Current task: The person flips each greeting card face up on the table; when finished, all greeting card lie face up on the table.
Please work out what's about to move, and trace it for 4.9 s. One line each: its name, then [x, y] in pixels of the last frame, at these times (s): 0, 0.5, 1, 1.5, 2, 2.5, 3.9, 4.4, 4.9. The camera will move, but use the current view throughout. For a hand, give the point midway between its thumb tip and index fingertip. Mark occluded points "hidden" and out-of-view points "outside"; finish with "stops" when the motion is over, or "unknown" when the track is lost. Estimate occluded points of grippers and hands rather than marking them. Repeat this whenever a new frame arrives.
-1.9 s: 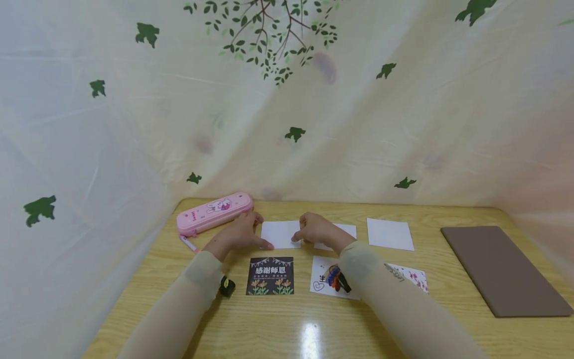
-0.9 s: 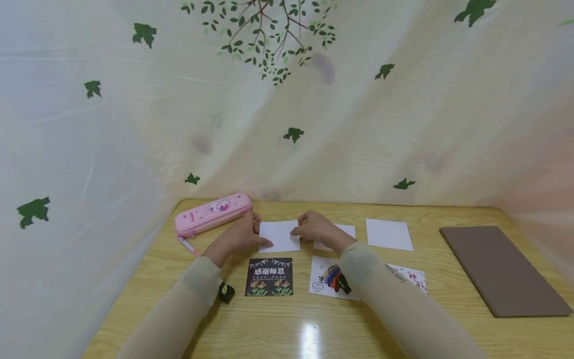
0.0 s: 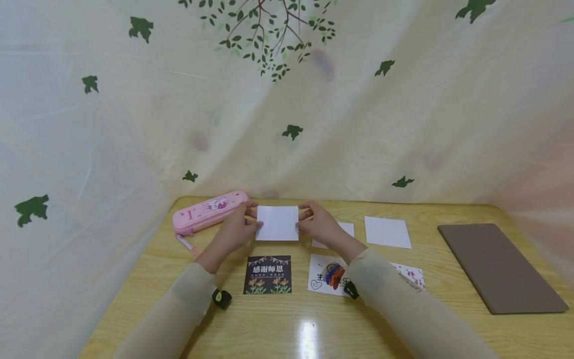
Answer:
white plum blossom greeting card: [277, 223] [279, 223] [279, 219] [283, 219] [285, 219] [287, 222] [288, 231] stops
left hand: [261, 214] [262, 215] [261, 215] [264, 219] [264, 220] [266, 226] [268, 236] [264, 223] [265, 222]
right hand: [298, 215] [301, 214] [302, 213] [307, 215] [311, 219] stops

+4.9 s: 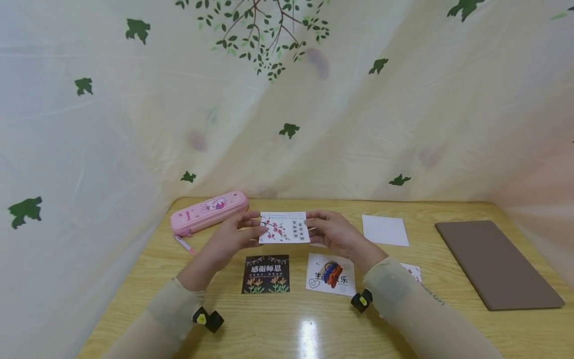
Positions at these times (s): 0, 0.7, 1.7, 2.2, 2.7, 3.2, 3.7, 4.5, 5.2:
white plum blossom greeting card: [284, 227] [275, 228] [269, 231] stops
left hand: [263, 221] [258, 224] [253, 229] [262, 220] [296, 221] [315, 231] stops
right hand: [305, 218] [296, 218] [287, 225] [302, 220] [325, 220] [345, 223] [347, 230] stops

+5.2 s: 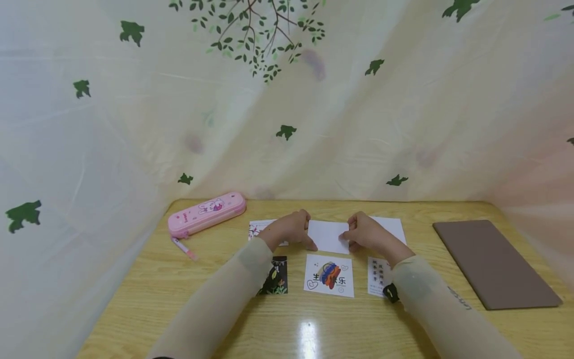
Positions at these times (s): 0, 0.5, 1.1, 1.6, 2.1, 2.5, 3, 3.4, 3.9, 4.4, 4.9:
white plum blossom greeting card: [328, 236] [329, 236] [328, 222] [330, 214] [328, 211] [333, 211] [338, 218] [335, 222] stops
left hand: [314, 233] [314, 229] [311, 211] [313, 212] [310, 210] [312, 215] [314, 222] [313, 226] [311, 227] [306, 210] [311, 218]
right hand: [344, 231] [346, 227] [349, 215] [354, 199] [358, 205] [350, 212] [352, 212] [350, 217] stops

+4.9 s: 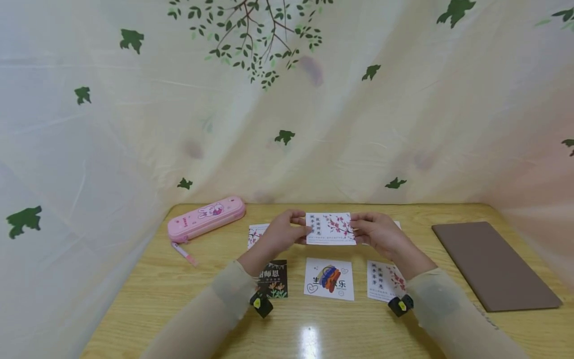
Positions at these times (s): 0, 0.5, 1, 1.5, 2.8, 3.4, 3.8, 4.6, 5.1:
left hand: [310, 221] [310, 221] [308, 231] [306, 235] [366, 224] [366, 227] stops
right hand: [350, 220] [347, 222] [341, 228] [341, 229] [398, 226] [395, 231] [395, 232] [392, 227] [397, 225]

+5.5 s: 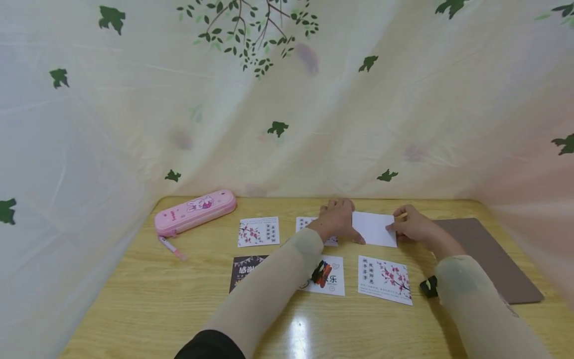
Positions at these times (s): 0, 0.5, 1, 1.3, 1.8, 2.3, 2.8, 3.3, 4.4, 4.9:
white plum blossom greeting card: [373, 229] [376, 231] [377, 222] [376, 222] [375, 221] [375, 211] [379, 216] [381, 223] [375, 223] [374, 227]
left hand: [360, 225] [360, 220] [359, 209] [358, 209] [359, 213] [360, 206] [363, 212] [361, 223] [351, 209] [350, 220]

